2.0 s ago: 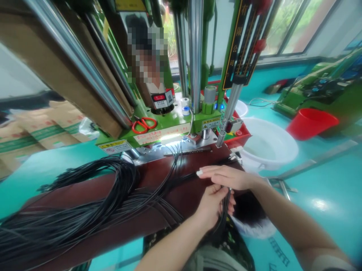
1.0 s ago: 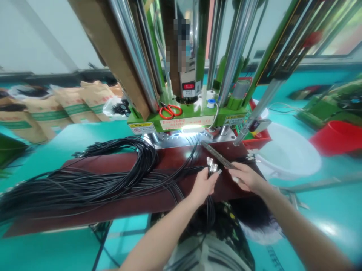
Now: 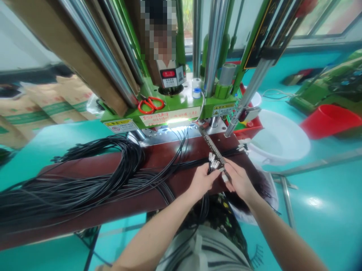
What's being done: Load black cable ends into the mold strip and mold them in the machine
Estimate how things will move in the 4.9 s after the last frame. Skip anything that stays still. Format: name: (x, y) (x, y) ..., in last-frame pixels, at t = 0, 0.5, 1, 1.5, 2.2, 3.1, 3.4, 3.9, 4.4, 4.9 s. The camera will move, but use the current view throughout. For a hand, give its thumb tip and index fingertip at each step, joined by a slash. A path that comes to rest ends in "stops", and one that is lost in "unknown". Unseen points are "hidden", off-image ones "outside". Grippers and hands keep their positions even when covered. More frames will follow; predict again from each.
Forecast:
bunch of black cables with metal plugs: (205, 202) (205, 203) (205, 202) (203, 200) (202, 200) (201, 200) (201, 201) (199, 200) stops
metal mold strip: (214, 151) (215, 151) (214, 151) (212, 149) (211, 152) (208, 157) (207, 159) (204, 160) (209, 158) (206, 162)
left hand: (223, 169)/(217, 171) (223, 170)/(217, 172) (213, 162)/(213, 171) (218, 166)/(213, 175) (207, 158)/(203, 164) (201, 158)/(199, 165) (203, 159)/(206, 167) (203, 160)/(204, 167) (195, 158)/(193, 164) (197, 159)/(194, 167)
right hand: (225, 163)/(219, 158) (225, 163)/(219, 157) (225, 164)/(219, 158) (225, 165)/(220, 158) (223, 164)/(219, 158) (222, 167)/(216, 160) (221, 168)/(214, 162) (219, 173)/(214, 163) (223, 166)/(218, 161) (221, 171)/(215, 163)

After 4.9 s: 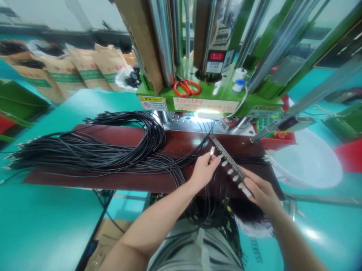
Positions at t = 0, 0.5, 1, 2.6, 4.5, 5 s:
bunch of black cables with metal plugs: (213, 197) (214, 198) (212, 197) (214, 172) stops
metal mold strip: (231, 163) (232, 165) (230, 167) (230, 150) stops
bunch of black cables with metal plugs: (193, 154) (193, 154) (193, 154) (193, 154) (193, 154) (203, 139)
left hand: (220, 158)/(215, 165) (217, 153)/(214, 165) (216, 153)/(211, 164) (117, 270)/(138, 234) (77, 144)/(65, 148) (200, 129)/(196, 123)
right hand: (244, 177)/(237, 167) (246, 177)/(238, 168) (243, 182)/(234, 169) (119, 205)/(125, 206) (223, 136)/(219, 136) unknown

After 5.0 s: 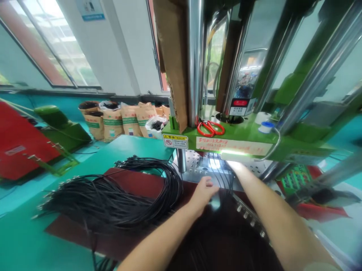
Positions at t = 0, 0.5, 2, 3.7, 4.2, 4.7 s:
bunch of black cables with metal plugs: (232, 237) (232, 237) (232, 237) (232, 237) (236, 252) (242, 270)
metal mold strip: (249, 213) (249, 213) (249, 213) (249, 213) (255, 221) (262, 230)
bunch of black cables with metal plugs: (222, 197) (224, 196) (224, 195) hidden (159, 169) hidden
left hand: (218, 188)/(213, 178) (224, 180)/(221, 178) (229, 190)/(230, 180) unknown

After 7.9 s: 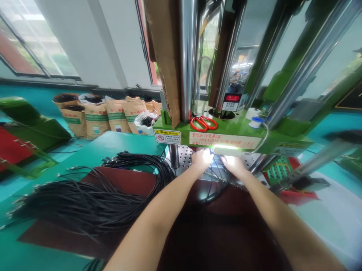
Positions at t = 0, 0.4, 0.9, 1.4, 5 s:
bunch of black cables with metal plugs: (215, 188) (214, 190) (215, 190) (216, 190) (215, 199)
right hand: (223, 156)/(222, 154) (221, 155)/(221, 155) (217, 155)/(214, 153) (216, 153)/(214, 154) unknown

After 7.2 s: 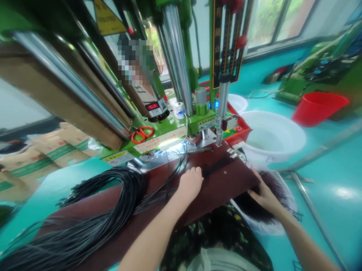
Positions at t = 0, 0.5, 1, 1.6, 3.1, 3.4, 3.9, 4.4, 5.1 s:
metal mold strip: (199, 151) (199, 151) (199, 151) (199, 151) (199, 151) (199, 151) (193, 150) (199, 161) (207, 160)
bunch of black cables with metal plugs: (206, 172) (204, 169) (200, 204) (203, 191) (215, 189) (215, 199) (203, 207) (195, 219) (202, 222)
left hand: (200, 177)/(199, 173) (199, 176)/(197, 176) (198, 224)/(193, 225) (211, 188)/(212, 187) (219, 184)/(224, 191) (219, 177)/(225, 186) (204, 173)/(206, 179) (195, 178)/(194, 182) (215, 183)/(212, 188)
right hand: (249, 188)/(249, 172) (260, 178)/(257, 169) (199, 177)/(192, 178) (210, 175)/(204, 165) (216, 164)/(212, 155) (206, 167)/(196, 168) (201, 154)/(195, 151) (207, 170)/(206, 171) (216, 173)/(215, 178)

